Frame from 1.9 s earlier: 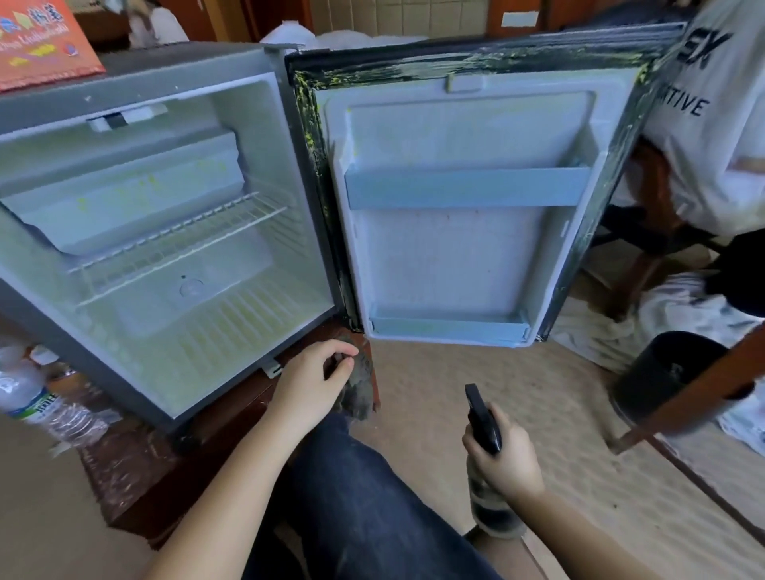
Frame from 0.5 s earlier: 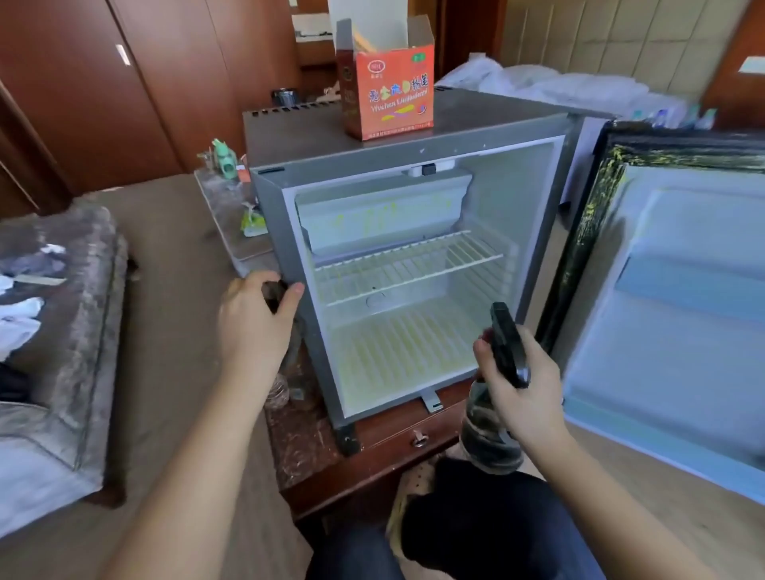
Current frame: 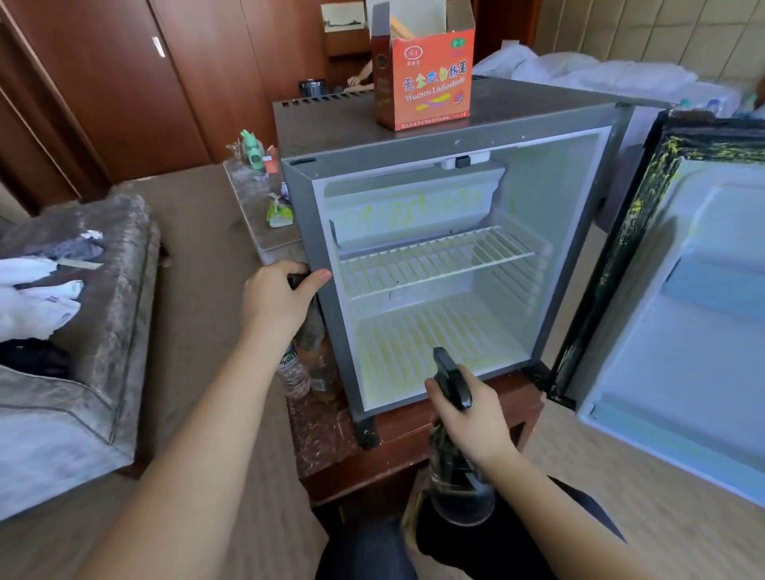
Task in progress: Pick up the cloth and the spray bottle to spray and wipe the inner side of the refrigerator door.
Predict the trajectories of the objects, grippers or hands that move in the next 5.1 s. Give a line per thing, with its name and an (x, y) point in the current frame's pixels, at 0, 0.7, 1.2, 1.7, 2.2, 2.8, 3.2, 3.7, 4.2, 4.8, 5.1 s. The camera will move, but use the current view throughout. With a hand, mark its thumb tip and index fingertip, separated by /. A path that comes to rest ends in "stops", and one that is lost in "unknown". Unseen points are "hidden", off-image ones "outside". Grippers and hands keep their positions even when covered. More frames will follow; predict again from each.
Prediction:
dark translucent spray bottle: (458, 452) (457, 453) (500, 362) outside (733, 533) (375, 279) (283, 124) (288, 14) (309, 17) hidden hidden
dark gray cloth: (301, 293) (300, 292) (299, 294) (300, 289) (307, 304) (325, 338) (303, 288) (309, 311) (399, 335) outside outside
mini fridge door with blue shelves: (693, 305) (693, 305) (693, 305) (693, 305) (693, 305) (693, 305) (693, 305) (693, 305) (693, 305) (693, 305) (733, 313)
left hand: (324, 265)/(307, 268) (323, 267)/(312, 270) (325, 270)/(317, 274) (324, 267)/(309, 281) (327, 276)/(319, 285) (412, 364)/(380, 295) (354, 264)/(314, 219) (299, 279)/(310, 262) (401, 297)/(416, 279) (762, 367)/outside (759, 304)/(731, 273)
right hand: (427, 383)/(440, 395) (421, 387)/(424, 386) (499, 296)/(504, 306) (737, 491)/(762, 523) (643, 388)/(660, 401) (302, 155)/(339, 128) (285, 204)/(330, 176) (282, 67)/(357, 54) (417, 284)/(411, 268) outside outside

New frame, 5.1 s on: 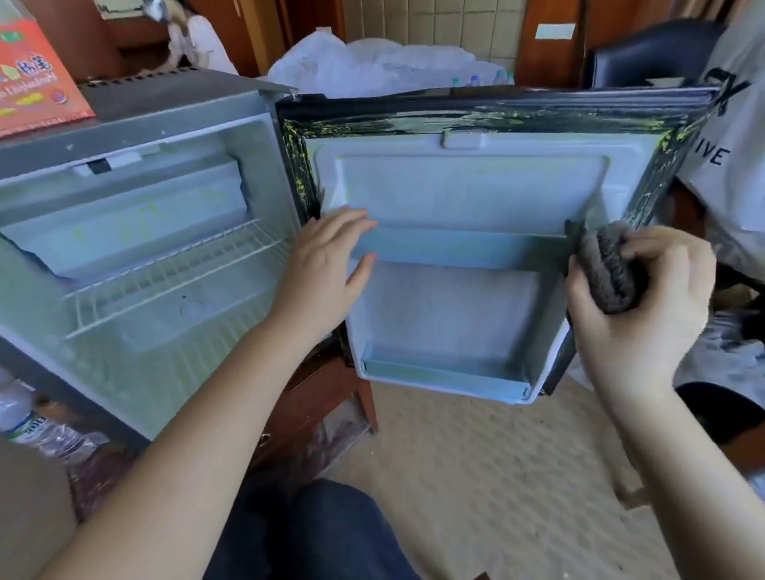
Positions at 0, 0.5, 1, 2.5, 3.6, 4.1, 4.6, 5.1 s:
dark gray cloth: (610, 265) (537, 260) (469, 262) (435, 255) (473, 258) (416, 243) (455, 252) (405, 242)
mini fridge door with blue shelves: (472, 251) (459, 241) (450, 254) (451, 247) (448, 251) (444, 244) stops
left hand: (372, 253)/(369, 230) (361, 220)/(360, 230) (350, 219)/(353, 234) (339, 229)/(351, 215) (321, 243)/(348, 227) (320, 247)/(351, 226) (316, 244)/(348, 223) (323, 246)/(349, 223)
right hand: (586, 261)/(619, 260) (520, 260)/(552, 249) (459, 233)/(480, 238) (425, 232)/(451, 236) (461, 244)/(489, 225) (398, 227)/(416, 218) (442, 236)/(464, 219) (391, 227)/(406, 222)

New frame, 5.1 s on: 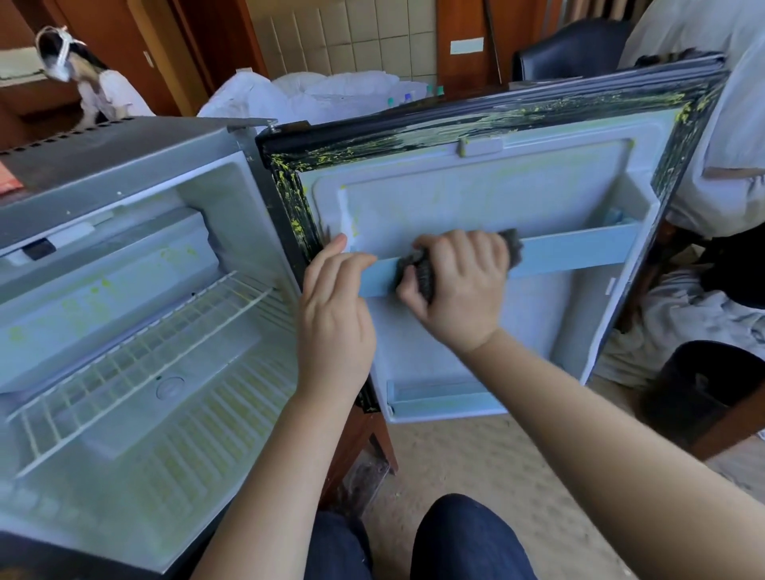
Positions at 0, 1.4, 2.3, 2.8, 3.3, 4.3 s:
dark gray cloth: (430, 268) (421, 276) (449, 306) (521, 404) (528, 402) (406, 424)
left hand: (340, 292)/(363, 260) (365, 276)/(382, 253) (389, 336)/(386, 285) (402, 433)/(409, 390) (400, 435)/(409, 393) (378, 448)/(391, 407)
right hand: (412, 255)/(425, 246) (400, 269)/(424, 247) (441, 301)/(430, 267) (513, 372)/(522, 362) (513, 420)/(524, 370) (417, 432)/(420, 413)

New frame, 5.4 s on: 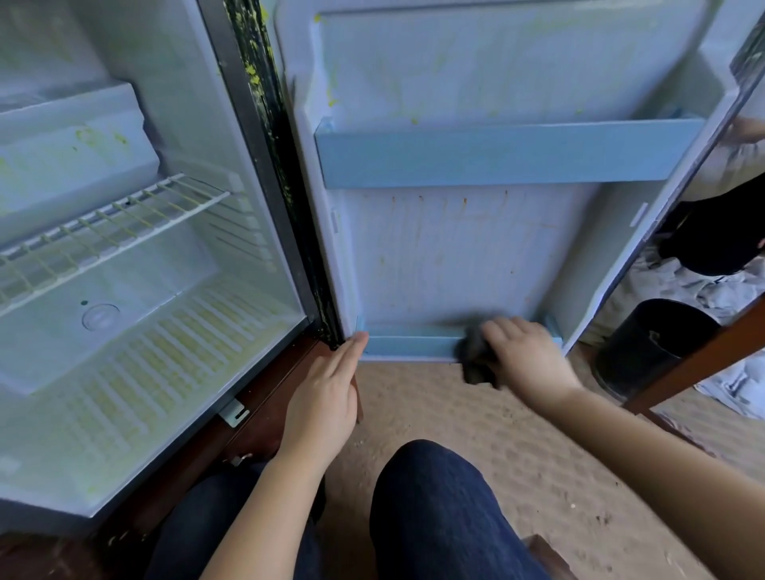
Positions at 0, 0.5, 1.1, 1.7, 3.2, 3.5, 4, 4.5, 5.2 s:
dark gray cloth: (482, 354) (434, 357) (489, 366) (370, 358) (384, 358) (366, 372) (492, 342) (488, 350) (386, 337)
mini fridge door with blue shelves: (496, 167) (496, 169) (497, 172) (493, 172) (501, 177) (493, 194) (496, 180) (498, 184) (497, 187)
left hand: (345, 384)/(362, 333) (344, 379)/(363, 330) (350, 386)/(361, 342) (349, 389)/(358, 342) (354, 388)/(364, 338) (351, 394)/(365, 335) (371, 390)/(375, 336) (364, 386)/(373, 344) (354, 391)/(368, 345)
right hand: (500, 386)/(489, 346) (444, 385)/(450, 352) (515, 394)/(504, 360) (380, 353)/(383, 333) (400, 350)/(402, 334) (375, 393)/(379, 353) (518, 364)/(511, 343) (498, 356)/(492, 348) (380, 357)/(388, 331)

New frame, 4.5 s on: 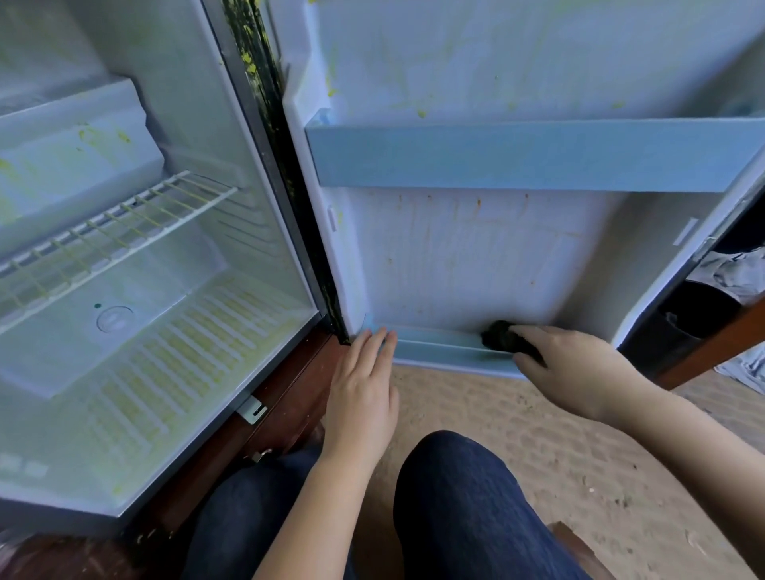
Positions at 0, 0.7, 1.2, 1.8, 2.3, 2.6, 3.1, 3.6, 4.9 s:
dark gray cloth: (508, 340) (403, 329) (486, 332) (399, 329) (479, 335) (382, 324) (471, 337) (464, 343) (395, 308)
left hand: (382, 380)/(389, 337) (372, 385)/(384, 338) (375, 386)/(389, 341) (374, 387)/(391, 336) (371, 392)/(387, 339) (371, 387)/(385, 334) (366, 396)/(376, 346) (365, 396)/(373, 345) (357, 338)/(350, 319)
right hand: (519, 345)/(512, 337) (397, 351)/(403, 323) (470, 363)/(485, 314) (391, 354)/(392, 327) (456, 385)/(465, 335) (369, 365)/(384, 336) (473, 356)/(466, 329) (440, 378)/(461, 346) (416, 283)/(405, 280)

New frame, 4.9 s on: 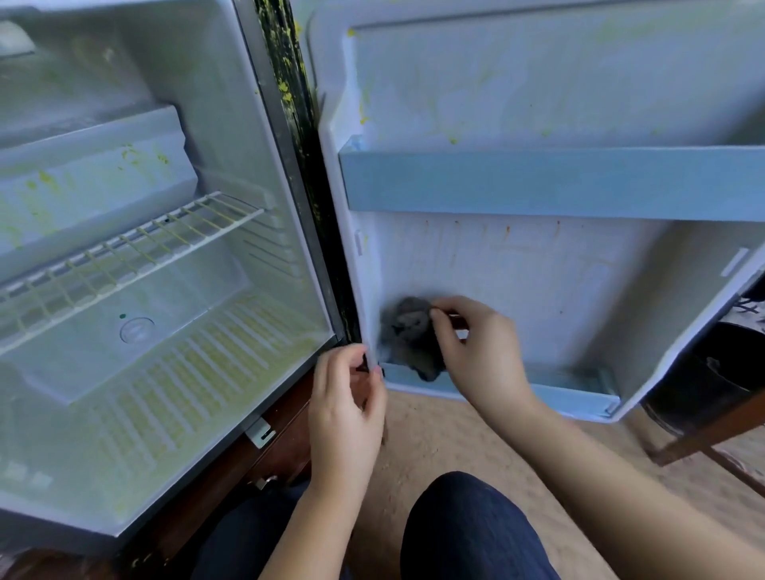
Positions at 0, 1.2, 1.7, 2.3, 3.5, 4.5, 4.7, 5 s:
dark gray cloth: (414, 337) (361, 257) (376, 247) (383, 246) (357, 301) (377, 349) (375, 337) (356, 271)
mini fridge door with blue shelves: (544, 191) (557, 204) (558, 168) (561, 158) (550, 216) (557, 213) (563, 209) (556, 209)
left hand: (372, 366)/(365, 347) (336, 186)/(335, 155) (370, 181)/(373, 148) (370, 179)/(372, 149) (354, 190)/(338, 162) (359, 185)/(338, 164) stops
right hand: (436, 313)/(425, 309) (367, 254)/(360, 234) (387, 243)/(378, 244) (380, 242)/(384, 235) (359, 311)/(365, 281) (376, 345)/(385, 328) (374, 334)/(385, 322) (345, 323)/(363, 281)

